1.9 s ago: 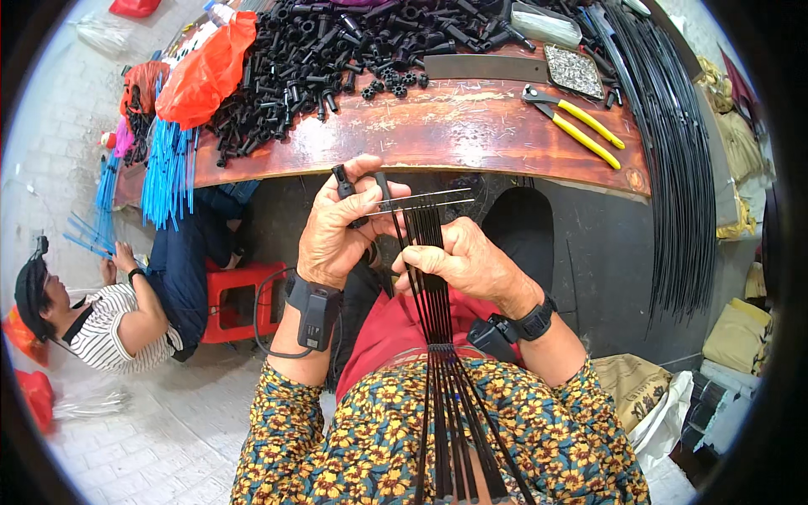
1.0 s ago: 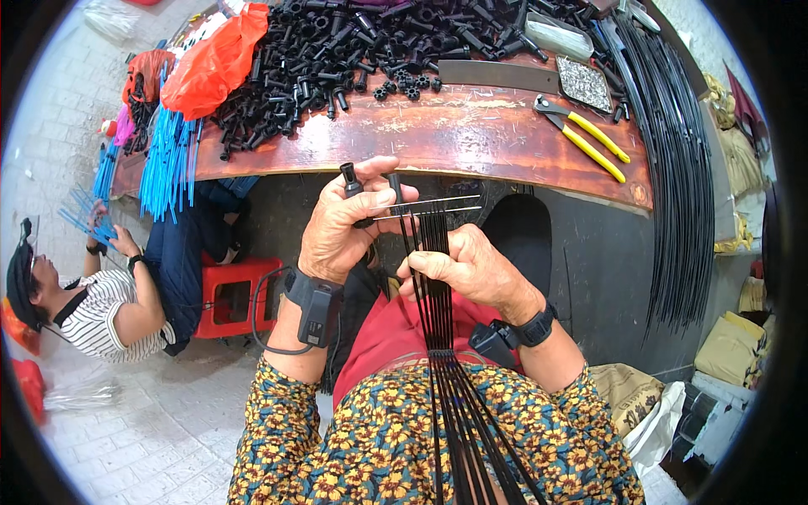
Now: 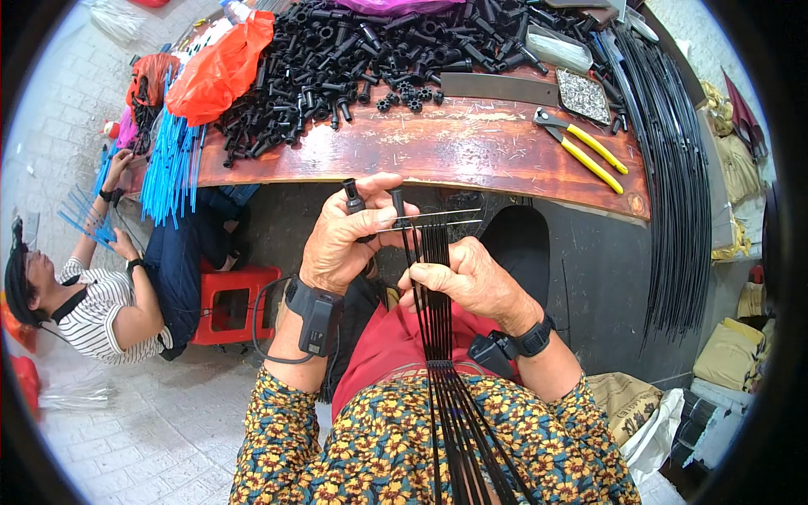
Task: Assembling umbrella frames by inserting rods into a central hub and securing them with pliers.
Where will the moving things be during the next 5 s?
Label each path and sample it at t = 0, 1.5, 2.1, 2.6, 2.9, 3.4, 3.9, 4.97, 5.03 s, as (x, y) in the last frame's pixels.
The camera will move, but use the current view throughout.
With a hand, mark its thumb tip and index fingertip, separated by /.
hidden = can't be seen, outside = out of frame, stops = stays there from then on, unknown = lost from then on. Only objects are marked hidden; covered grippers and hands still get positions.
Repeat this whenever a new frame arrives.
black plastic hub cap: (356, 205) (363, 219) (366, 225) (372, 224) (373, 225) (380, 229) (367, 225) stops
left hand: (387, 215)/(395, 180) (395, 208)/(395, 197) (386, 215)/(392, 205) (397, 215)/(401, 204) (393, 215)/(404, 199) (385, 224)/(404, 188) (389, 214)/(393, 181) (412, 233)/(409, 184) (409, 231)/(405, 188)
right hand: (414, 271)/(408, 288) (413, 244)/(440, 262) (423, 247)/(421, 259) (429, 245)/(436, 268) (431, 248)/(429, 264) (427, 247)/(427, 259) (429, 237)/(430, 258) (430, 239)/(415, 205) (431, 237)/(417, 204)

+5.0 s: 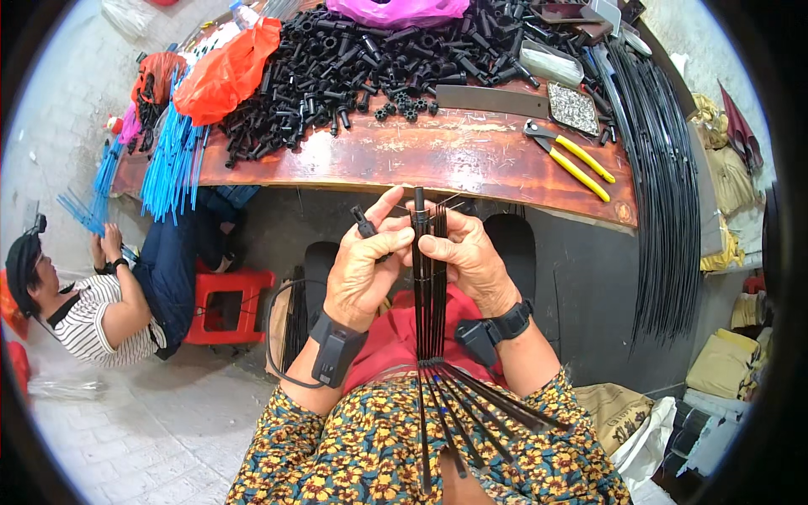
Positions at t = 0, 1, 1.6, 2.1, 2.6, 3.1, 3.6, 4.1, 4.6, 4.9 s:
black plastic hub cap: (365, 226) (410, 163) (408, 176) (410, 182) (412, 182) (414, 186) (410, 189) stops
left hand: (401, 233)/(399, 193) (412, 161)/(414, 145) (409, 174)/(414, 151) (414, 183)/(421, 148) (418, 221)/(411, 137) (412, 223)/(423, 160) (416, 224)/(428, 173) (407, 228)/(417, 170) (398, 239)/(400, 173) (396, 232)/(397, 171)
right hand: (422, 239)/(410, 208) (424, 234)/(416, 227) (421, 240)/(414, 230) (420, 237)/(413, 230) (421, 238)/(410, 232) (420, 241)/(410, 235) (421, 242)/(411, 237) (420, 242)/(409, 230) (418, 253)/(400, 243) (418, 250)/(404, 242)

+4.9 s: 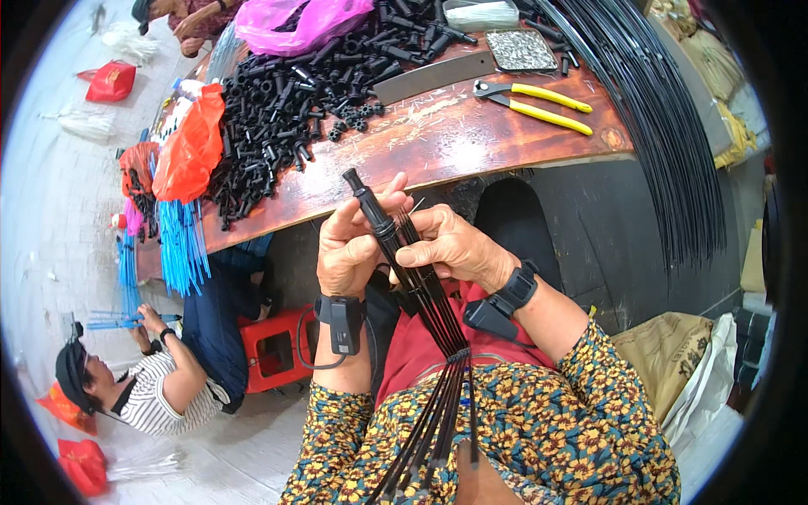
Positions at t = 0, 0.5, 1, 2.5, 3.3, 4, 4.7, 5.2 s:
bundle of black umbrella ribs with wire: (438, 317) (438, 314) (405, 300) (392, 294) (381, 292) (382, 286) (363, 309) (364, 316)
black plastic hub cap: (369, 203) (378, 194) (362, 181) (325, 210) (309, 199) (312, 191) (286, 225) (282, 233)
left hand: (374, 248)/(352, 192) (364, 226)/(338, 180) (369, 255)/(356, 245) (328, 236)/(334, 226) (317, 215)/(325, 209) (321, 208)/(325, 204) (292, 241)/(308, 235) (287, 244)/(309, 237)
right hand: (399, 257)/(389, 252) (404, 243)/(386, 229) (383, 235)/(376, 227) (363, 255)/(379, 261) (337, 245)/(363, 253) (338, 248)/(368, 251) (315, 285)/(338, 279) (313, 294)/(340, 282)

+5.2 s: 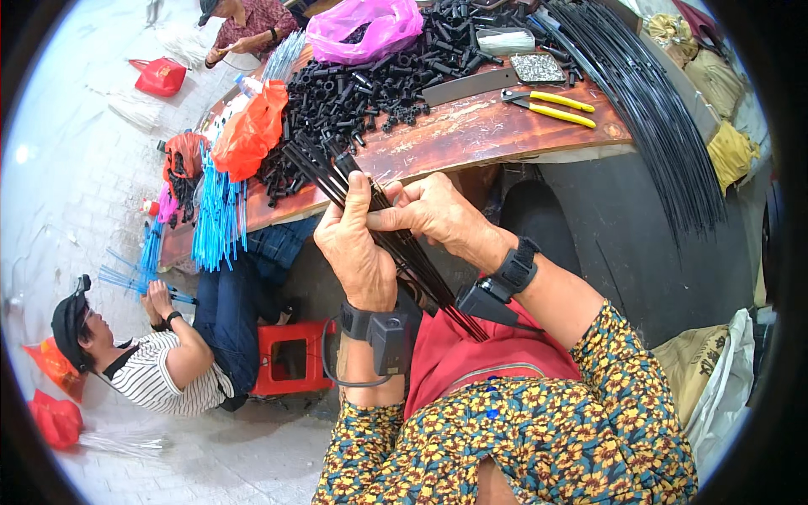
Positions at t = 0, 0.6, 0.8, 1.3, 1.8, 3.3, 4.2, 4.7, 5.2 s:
bundle of black umbrella ribs with wire: (410, 254) (417, 247) (414, 247) (410, 237) (413, 231) (409, 240) (413, 238) (409, 241) (402, 230)
black plastic hub cap: (350, 169) (365, 169) (361, 174) (365, 173) (370, 170) (370, 182) (370, 180) (357, 182) (363, 174)
yellow-handled pliers: (544, 104) (544, 104) (544, 104) (544, 104) (544, 104) (544, 104) (544, 104) (544, 110) (493, 207)
left hand: (353, 178)/(370, 181) (347, 181)/(384, 173) (344, 186)/(379, 179) (345, 187)/(382, 178) (347, 183)/(379, 175) (351, 198)/(406, 171) (355, 197)/(408, 176) (340, 195)/(392, 208) (336, 190)/(407, 171)
right hand: (369, 222)/(391, 223) (385, 222)/(396, 219) (383, 225)/(400, 223) (392, 204)/(394, 209) (400, 201)/(402, 177) (415, 202)/(415, 223) (430, 196)/(432, 201) (541, 131)/(551, 104) (487, 226)/(474, 203)

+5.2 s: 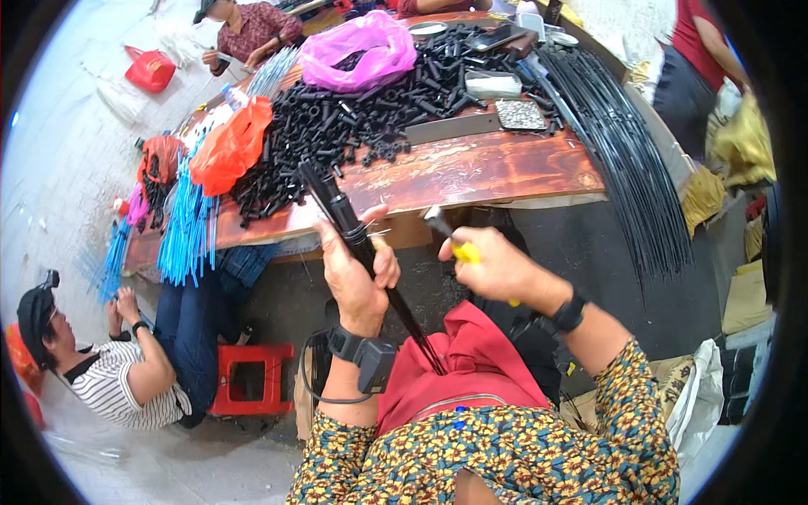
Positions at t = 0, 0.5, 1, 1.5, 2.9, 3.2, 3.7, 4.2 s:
bundle of black umbrella ribs with wire: (375, 268) (379, 270) (382, 268) (383, 264) (396, 269) stops
black plastic hub cap: (341, 208) (349, 212) (356, 209) (358, 205) (375, 217) (365, 219) (361, 224) (373, 224)
yellow-handled pliers: (466, 251) (431, 243) (434, 239) (440, 235) (469, 273) (461, 235) (460, 250) (468, 250)
left hand: (313, 223)/(385, 210) (319, 223)/(393, 218) (324, 224)/(398, 215) (327, 217)/(401, 212) (412, 252)/(412, 218) (416, 248)/(410, 221) (421, 267)/(413, 230) (430, 272)/(420, 226)
right hand: (458, 268)/(447, 245) (435, 256)/(424, 211) (436, 248)/(426, 212) (444, 240)/(432, 197) (483, 321)/(447, 308) (475, 235)/(449, 201) (472, 265)/(451, 228) (473, 278)/(457, 240)

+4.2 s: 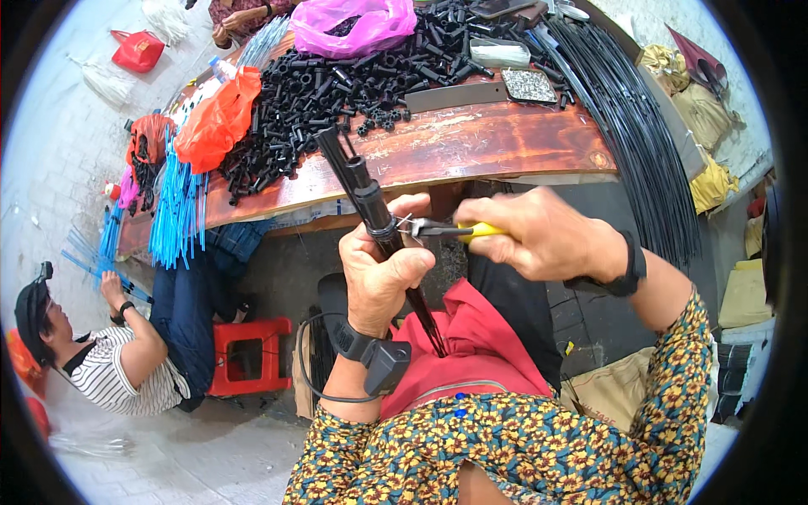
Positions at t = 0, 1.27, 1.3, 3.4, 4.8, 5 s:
bundle of black umbrella ribs with wire: (391, 250) (381, 248) (381, 248) (378, 260) stops
black plastic hub cap: (369, 199) (349, 192) (348, 191) (342, 204) (333, 203) (333, 203)
yellow-handled pliers: (475, 231) (455, 229) (456, 228) (456, 231) (442, 225) (444, 225)
left hand: (433, 254)/(421, 201) (310, 201)/(408, 203) (311, 200)/(409, 202) (308, 212)/(408, 211) (300, 212)/(388, 198) (299, 213)/(389, 202)
right hand: (478, 259)/(462, 217) (478, 248)/(451, 182) (480, 246)/(453, 179) (482, 242)/(460, 179) (455, 222)/(450, 179) (459, 212)/(463, 196)

